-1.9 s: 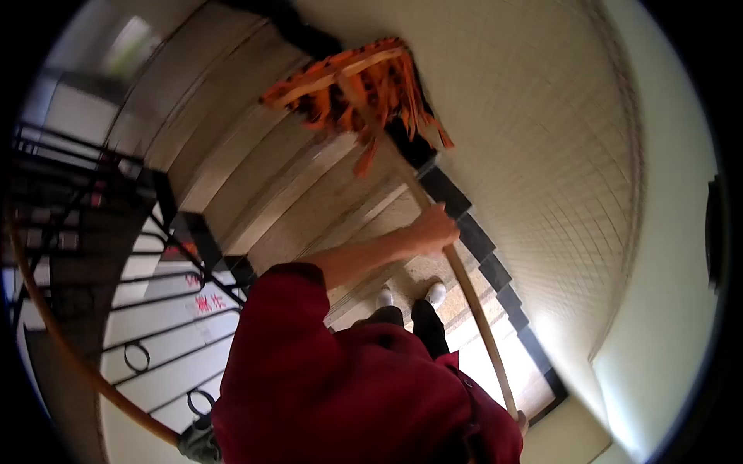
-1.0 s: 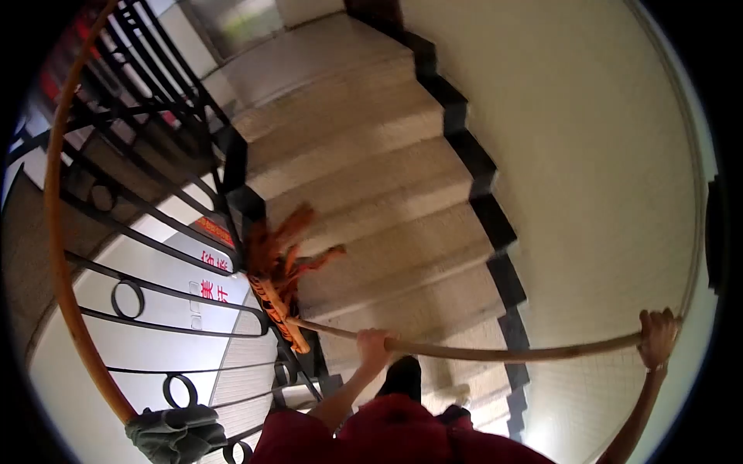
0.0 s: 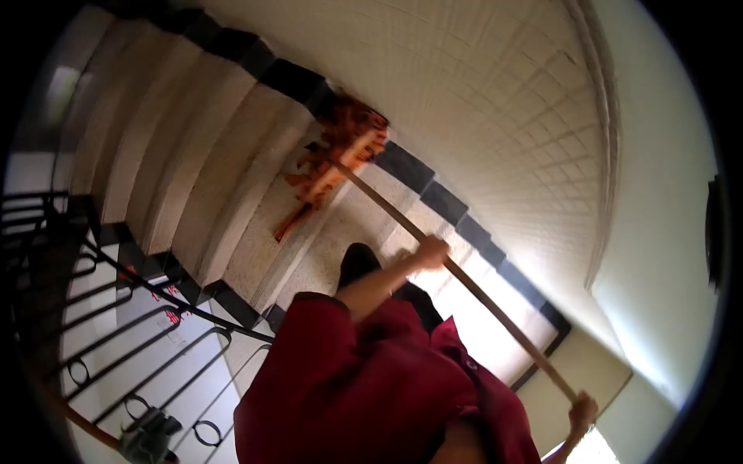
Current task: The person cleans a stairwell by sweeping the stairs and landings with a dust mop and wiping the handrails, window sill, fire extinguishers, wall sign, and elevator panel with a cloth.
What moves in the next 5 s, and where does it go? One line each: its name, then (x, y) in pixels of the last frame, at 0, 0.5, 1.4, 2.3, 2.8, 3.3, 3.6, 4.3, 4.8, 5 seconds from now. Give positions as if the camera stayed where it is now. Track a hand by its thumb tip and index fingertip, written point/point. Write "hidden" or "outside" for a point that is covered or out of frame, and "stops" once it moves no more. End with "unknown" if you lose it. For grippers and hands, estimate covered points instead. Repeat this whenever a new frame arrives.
orange rag mop with wooden handle: (339, 157) (310, 175) (265, 314) (406, 210) (367, 219) (302, 359) (311, 362) (321, 188) (288, 246) (254, 312)
left hand: (441, 260)/(439, 258) (418, 221)/(418, 219) (350, 276)/(348, 278) (469, 265)/(469, 262) (451, 251)/(451, 245) (355, 327)/(354, 328) (380, 331)/(379, 332) (451, 282)/(452, 282) (405, 265)/(401, 263) (337, 286)/(335, 286)
right hand: (579, 403)/(579, 401) (662, 349)/(662, 348) (620, 227)/(619, 213) (587, 383)/(587, 379) (605, 368)/(602, 367) (557, 253)/(547, 241) (595, 261)/(590, 245) (559, 361)/(559, 363) (600, 318)/(602, 315) (590, 232)/(585, 215)

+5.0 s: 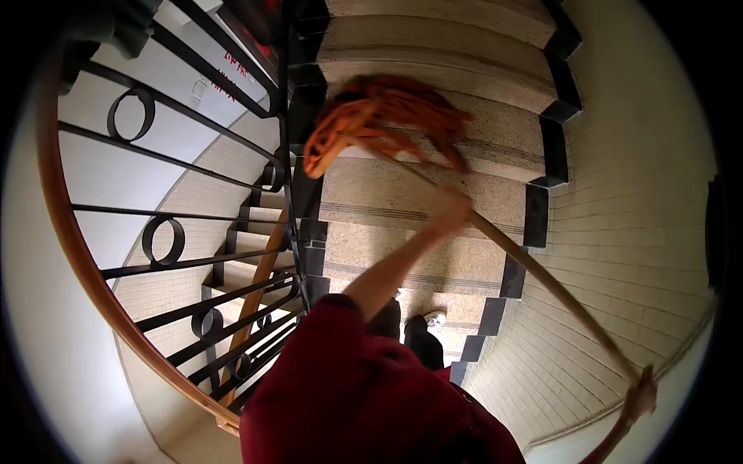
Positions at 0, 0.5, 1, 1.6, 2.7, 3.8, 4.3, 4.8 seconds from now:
orange rag mop with wooden handle: (360, 128) (324, 208) (321, 116) (357, 77) (500, 296) (362, 319) (436, 359) (481, 349)
left hand: (463, 214)/(462, 212) (452, 300)/(448, 299) (458, 288)/(455, 284) (442, 248)/(441, 244) (462, 407)/(462, 406) (417, 362)/(414, 358) (455, 370)/(450, 370) (467, 424)/(470, 422)
right hand: (642, 382)/(651, 365) (634, 408)/(642, 395) (550, 419)/(551, 424) (516, 437)/(516, 435) outside (574, 455)/(579, 451) outside outside

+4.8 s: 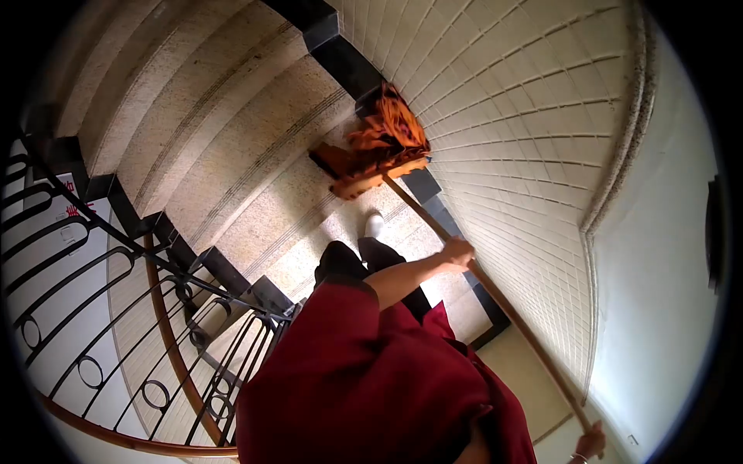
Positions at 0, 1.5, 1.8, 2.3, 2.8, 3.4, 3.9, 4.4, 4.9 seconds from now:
orange rag mop with wooden handle: (380, 160) (344, 272) (418, 212) (330, 283) (312, 341) (436, 233) (426, 200) (367, 249) (322, 377)
left hand: (464, 267)/(466, 260) (431, 258)/(425, 262) (486, 271)/(487, 268) (430, 287)/(429, 287) (380, 297)/(376, 304) (509, 312)/(510, 307) (513, 315)/(513, 311) (472, 263)/(471, 261) (367, 317)/(367, 321)
right hand: (594, 431)/(596, 424) (610, 285)/(609, 277) (576, 360)/(575, 358) (592, 289)/(588, 284) (557, 291)/(548, 289) (580, 383)/(580, 378) (555, 381)/(557, 381) (626, 318)/(624, 319) (472, 319)/(470, 321)

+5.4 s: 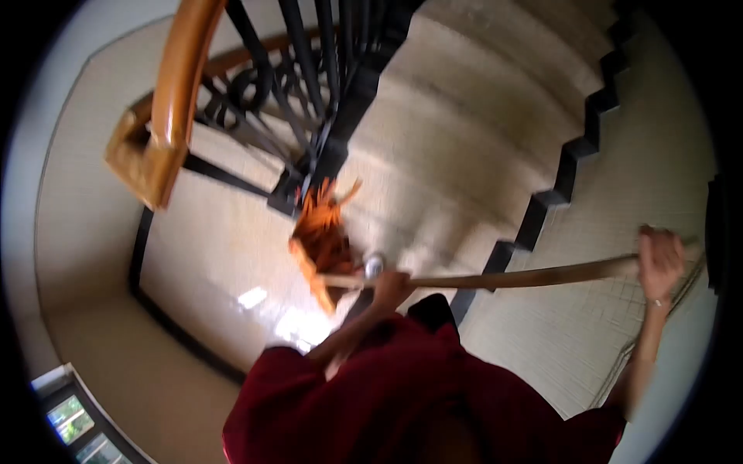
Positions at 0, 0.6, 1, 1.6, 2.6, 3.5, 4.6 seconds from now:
orange rag mop with wooden handle: (319, 261) (306, 235) hidden hidden (297, 224) (279, 322) (193, 340)
gray-green cloth: hidden hidden hidden hidden outside (164, 153) (106, 167)
left hand: (413, 285)/(404, 285) (270, 214)/(268, 226) (277, 82)/(274, 93) (268, 24)/(266, 33) (251, 254)/(261, 260) (216, 395)/(228, 395) (136, 401)/(146, 403)

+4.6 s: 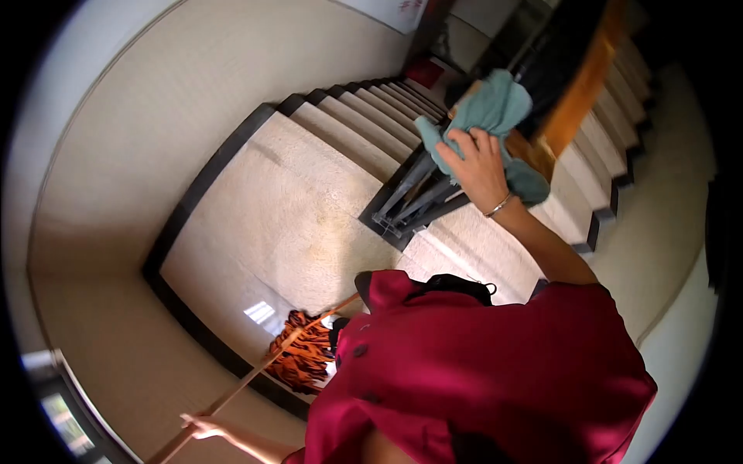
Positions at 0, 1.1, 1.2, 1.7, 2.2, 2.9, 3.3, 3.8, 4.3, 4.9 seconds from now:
orange rag mop with wooden handle: (298, 342) (245, 339) (236, 347) (234, 367) (230, 368) (247, 411) (314, 394) (336, 388) (351, 459) outside
gray-green cloth: (488, 128) (192, 128) (173, 138) (48, 315) (84, 399) (100, 433) outside outside outside outside
left hand: (179, 414)/(193, 418) (165, 400)/(171, 404) (176, 416)/(182, 419) (231, 450)/(234, 447) (224, 435)/(224, 430) outside outside/(341, 459) (396, 458)/(387, 451) outside outside
right hand: (455, 160)/(443, 145) (206, 97)/(202, 94) (174, 120)/(171, 126) (46, 319)/(42, 315) (97, 405)/(96, 411) (96, 425)/(95, 434) outside outside outside outside

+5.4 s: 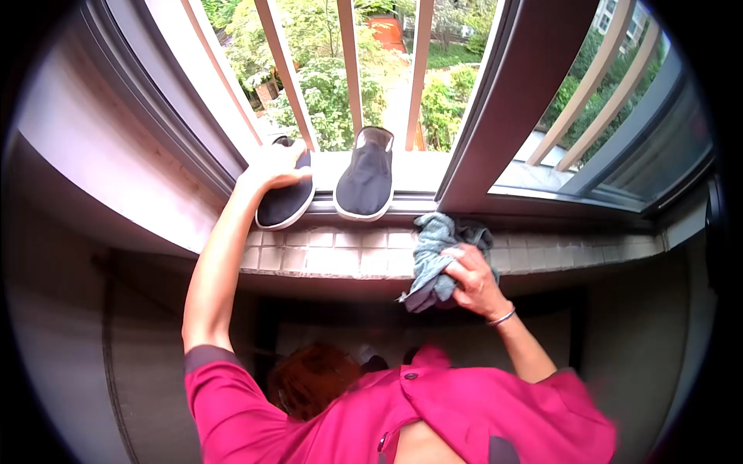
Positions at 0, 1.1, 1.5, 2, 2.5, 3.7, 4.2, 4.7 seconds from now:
gray-green cloth: (443, 260) (318, 208) (408, 236) (527, 274) (530, 278) (648, 244) hidden hidden
dark slip-on shoe with white sole: (286, 188) (188, 182) (272, 204) (303, 200) (291, 198) hidden hidden hidden
dark slip-on shoe with white sole: (366, 176) (271, 137) (337, 182) (362, 189) (361, 186) hidden hidden hidden
left hand: (303, 173)/(298, 152) (201, 103)/(217, 88) (292, 156)/(298, 143) (329, 175)/(337, 163) (307, 176)/(318, 160) (407, 184)/(397, 186) unknown
right hand: (454, 283)/(446, 268) (275, 203)/(275, 199) (431, 273)/(422, 263) (537, 298)/(538, 284) (541, 297)/(540, 284) (647, 250)/(647, 241) unknown

